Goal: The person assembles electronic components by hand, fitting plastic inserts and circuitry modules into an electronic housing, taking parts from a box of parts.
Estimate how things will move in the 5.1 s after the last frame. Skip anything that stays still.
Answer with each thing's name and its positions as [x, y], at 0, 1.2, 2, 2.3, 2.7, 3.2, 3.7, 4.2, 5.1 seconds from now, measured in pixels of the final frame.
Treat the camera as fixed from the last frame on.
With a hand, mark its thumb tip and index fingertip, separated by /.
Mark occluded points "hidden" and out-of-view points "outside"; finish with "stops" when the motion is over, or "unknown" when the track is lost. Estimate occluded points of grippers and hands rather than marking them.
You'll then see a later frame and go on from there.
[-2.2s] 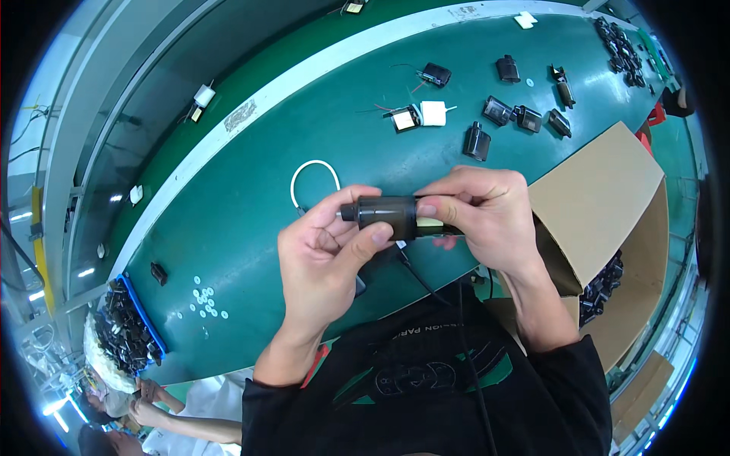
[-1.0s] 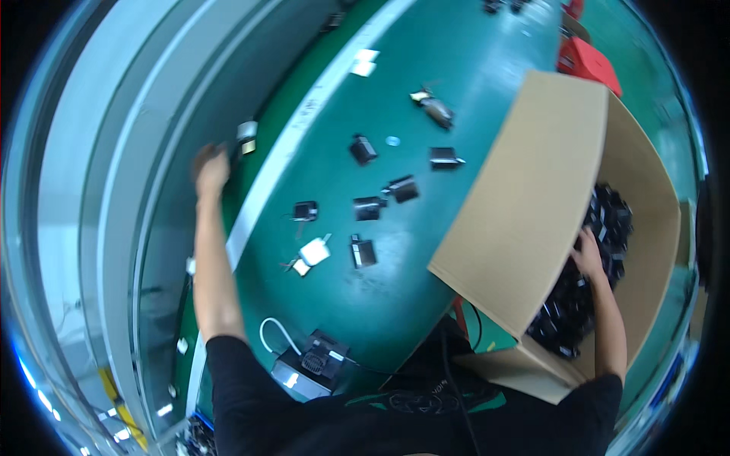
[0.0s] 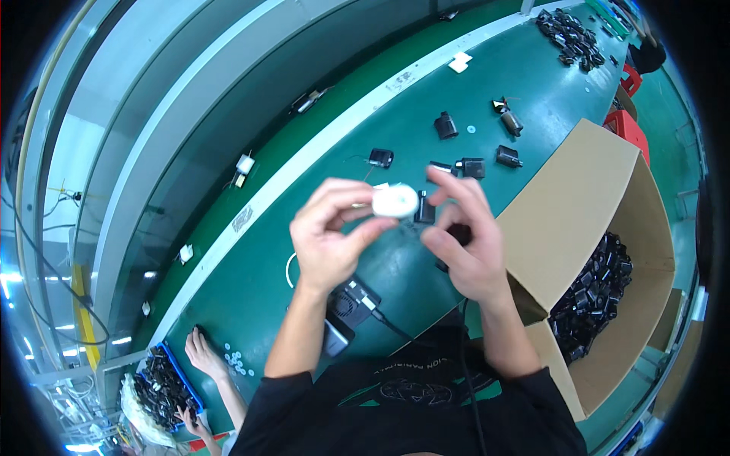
white insert with circuit module: [394, 202] [369, 215] [351, 285] [358, 280] [364, 286] hidden hidden hidden hidden
dark translucent housing: [456, 239] [353, 268] [305, 277] [314, 282] [334, 287] [370, 303] [385, 322] [386, 333] [384, 333]
left hand: [389, 218]/[378, 188] [335, 292]/[318, 265] [284, 295]/[268, 259] [292, 300]/[274, 267] [319, 312]/[290, 279] [341, 329]/[314, 306] [345, 340]/[324, 327] [342, 340]/[323, 335] [341, 348]/[318, 337]
right hand: [425, 239]/[437, 181] [382, 230]/[367, 180] [330, 306]/[321, 279] [331, 300]/[326, 278] [331, 317]/[324, 270] [356, 305]/[344, 277] [367, 323]/[355, 295] [366, 333]/[356, 299] [363, 335]/[353, 302]

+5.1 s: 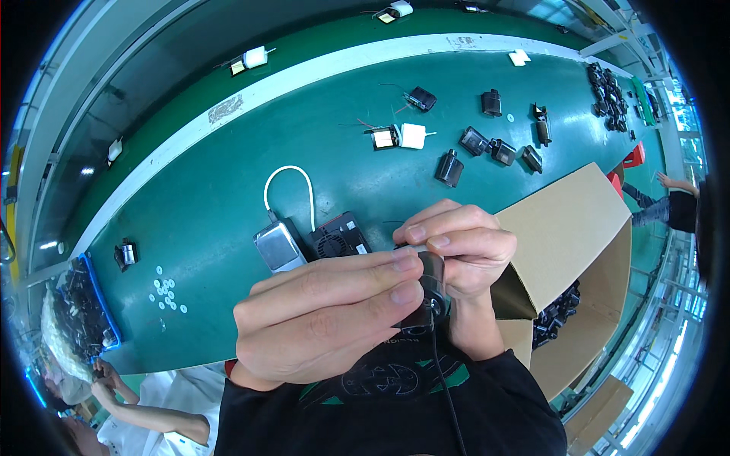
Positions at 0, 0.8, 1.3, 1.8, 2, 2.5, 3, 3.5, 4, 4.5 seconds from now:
white insert with circuit module: hidden hidden hidden [416, 241] [412, 240] [406, 231] [423, 20] [474, 26] stops
dark translucent housing: [430, 291] [429, 297] [436, 299] [365, 236] [367, 231] [365, 226] [403, 5] [476, 16] stops
white insert with circuit module: [396, 11] [396, 11] [396, 11] [396, 11] [396, 11] [396, 11] [396, 11] [396, 11] [542, 42] [442, 182]
dark translucent housing: hidden hidden hidden hidden hidden hidden hidden [521, 320] [594, 328] [549, 234]
left hand: [397, 305]/[410, 285] [401, 308]/[410, 289] [407, 305]/[405, 295] [366, 267]/[337, 192] [371, 256]/[360, 198] [372, 248]/[361, 193] [393, 12]/[378, 3] [454, 2]/outside [503, 44]/[505, 24] [490, 202]/[509, 169]
right hand: [424, 290]/[426, 242] [427, 296]/[426, 247] [428, 296]/[427, 248] [424, 255]/[423, 209] [409, 235]/[413, 229] [401, 225]/[400, 222] [601, 289]/[606, 280] [509, 324]/[525, 315] [595, 324]/[595, 319] [508, 228]/[554, 188]

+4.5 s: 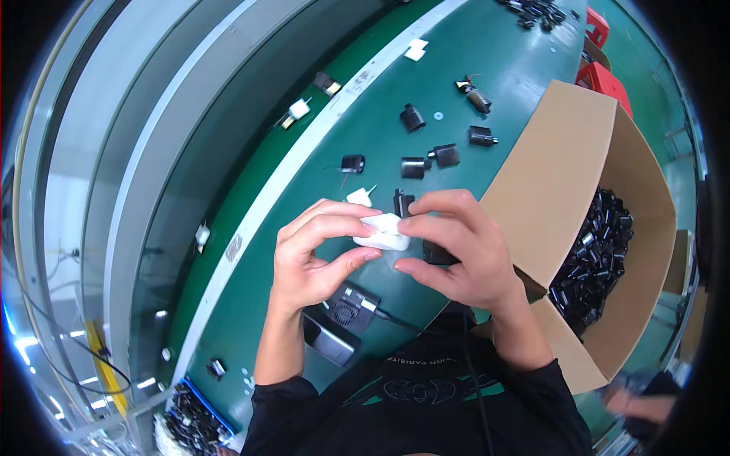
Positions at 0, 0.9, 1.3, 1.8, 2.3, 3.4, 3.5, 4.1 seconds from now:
white insert with circuit module: [383, 231] [352, 268] [455, 264] [372, 277] [378, 272] hidden hidden hidden
dark translucent housing: [439, 251] [340, 279] [307, 287] [293, 286] [309, 291] [362, 316] [365, 322] [364, 331]
left hand: [378, 253]/[367, 228] [353, 284]/[353, 262] [288, 300]/[286, 261] [271, 296]/[274, 264] [306, 302]/[291, 274] [363, 338]/[329, 311] [362, 341]/[329, 318] [361, 351]/[325, 324]
right hand: [405, 263]/[403, 222] [334, 296]/[325, 265] [444, 329]/[404, 241] [338, 303]/[324, 275] [342, 298]/[325, 275] [375, 318]/[354, 285] [375, 321]/[354, 288] [378, 330]/[355, 294]

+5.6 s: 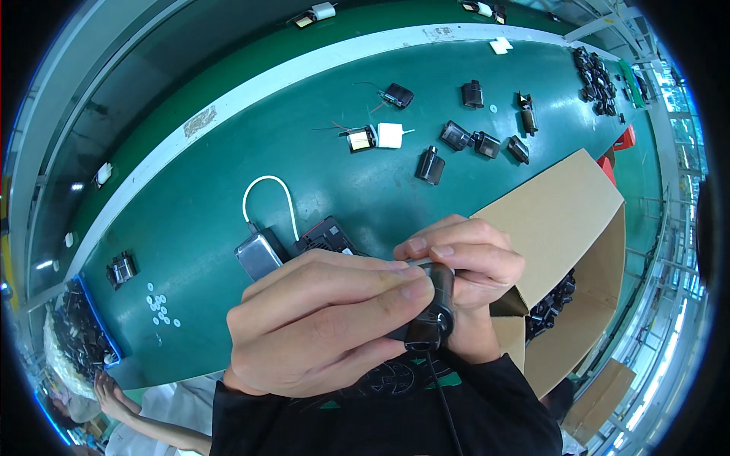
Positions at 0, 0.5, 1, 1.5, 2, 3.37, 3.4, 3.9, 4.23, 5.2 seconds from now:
white insert with circuit module: hidden [448, 264] [413, 245] [417, 230] [466, 219] hidden hidden outside hidden hidden
dark translucent housing: [431, 306] [396, 256] [400, 241] [422, 241] [541, 214] hidden hidden outside stops
white insert with circuit module: [479, 8] [479, 8] [479, 8] [479, 8] [479, 8] [509, 9] [510, 9] [522, 132] [400, 228] [401, 221]
white insert with circuit module: [319, 14] [319, 14] [319, 14] [319, 14] [319, 14] [319, 14] [319, 14] outside [377, 192] [353, 196]
white insert with circuit module: [103, 174] [103, 174] [103, 174] [103, 174] [103, 174] [103, 174] [103, 174] [103, 174] [103, 174] [180, 77]
left hand: [407, 321]/[414, 282] [392, 285]/[378, 212] [384, 256]/[378, 203] [393, 252]/[388, 199] [482, 217]/[487, 172] outside outside [418, 5]/outside [367, 204]/[382, 169] [190, 76]/[177, 71]
right hand: [421, 303]/[427, 246] [436, 307]/[451, 205] [412, 249]/[406, 229] [429, 244]/[425, 231] [502, 224]/[496, 196] [516, 17]/[507, 1] [517, 19]/[507, 3] [532, 149]/[518, 118] [428, 234]/[411, 214] [520, 300]/[533, 286]

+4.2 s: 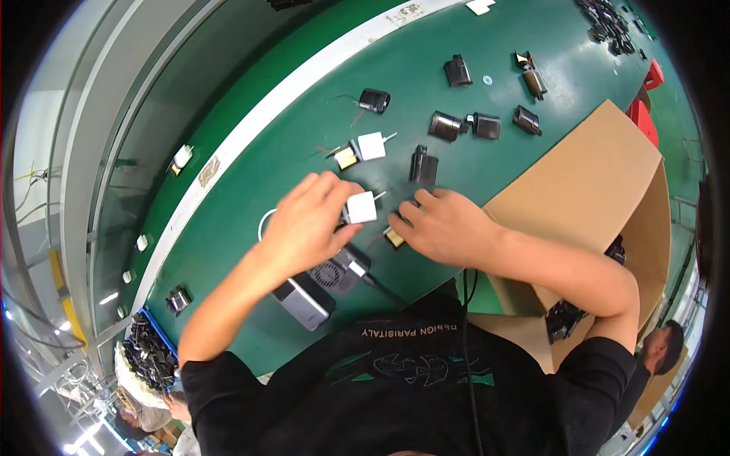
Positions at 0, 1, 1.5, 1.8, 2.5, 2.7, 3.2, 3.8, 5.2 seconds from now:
white insert with circuit module: [181, 158] [186, 141] [342, 150] [337, 145] [333, 215] [357, 214] [371, 214] [363, 256] [367, 241]
dark translucent housing: hidden hidden hidden [625, 278] [346, 252] [357, 257] [312, 270] [307, 253] [313, 254]
left hand: [354, 220]/[359, 186] [197, 133]/[186, 130] [359, 166]/[341, 138] [346, 141]/[349, 120] [325, 241]/[311, 203] [321, 266]/[302, 234] [330, 288]/[302, 243] [308, 268]/[284, 230] [322, 271]/[288, 231]
right hand: [427, 234]/[406, 218] [569, 277]/[581, 260] [573, 267]/[580, 260] [617, 275]/[627, 262] [341, 284]/[329, 230] [343, 277]/[340, 228] [378, 267]/[362, 222] [348, 272]/[340, 241] [344, 270]/[344, 230]

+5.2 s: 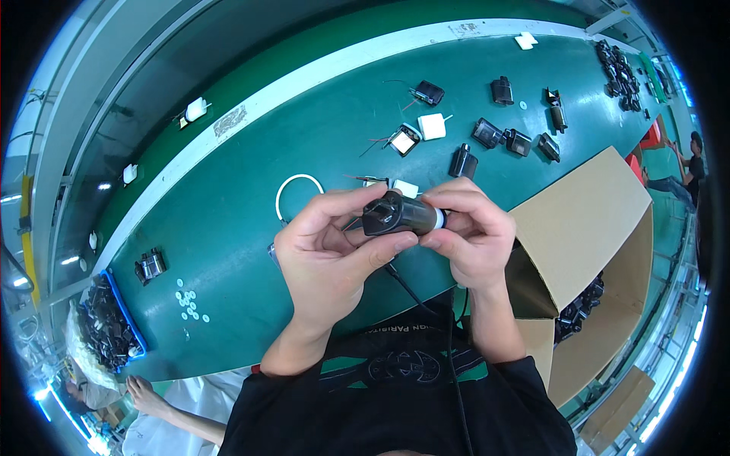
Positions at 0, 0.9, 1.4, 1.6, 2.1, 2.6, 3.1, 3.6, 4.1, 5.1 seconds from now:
white insert with circuit module: [439, 218] [427, 209] [456, 244] [461, 248] [449, 245] [439, 242] [434, 245] [481, 237] [345, 9] outside
dark translucent housing: [399, 215] [388, 205] [463, 285] [466, 290] [461, 299] [394, 236] [393, 240] [442, 225] [324, 3] outside
white insert with circuit module: [194, 111] [194, 111] [194, 111] [194, 111] [194, 111] [194, 111] [194, 111] [194, 111] [194, 111] [266, 22]
dark translucent housing: hidden hidden hidden hidden hidden hidden hidden hidden [585, 289] [621, 322]
left hand: [401, 239]/[374, 183] [389, 224]/[357, 179] [439, 293]/[454, 263] [439, 298]/[449, 269] [432, 313]/[443, 277] [397, 254]/[388, 205] [397, 260]/[388, 214] [441, 248]/[440, 193] outside [323, 54]/[307, 27]
right hand: [414, 244]/[427, 198] [422, 226]/[423, 183] [466, 279]/[449, 232] [469, 285]/[450, 237] [460, 304]/[453, 247] [435, 235]/[437, 220] [425, 232]/[427, 226] [462, 235]/[451, 215] [583, 292]/[588, 291] [599, 333]/[622, 301]

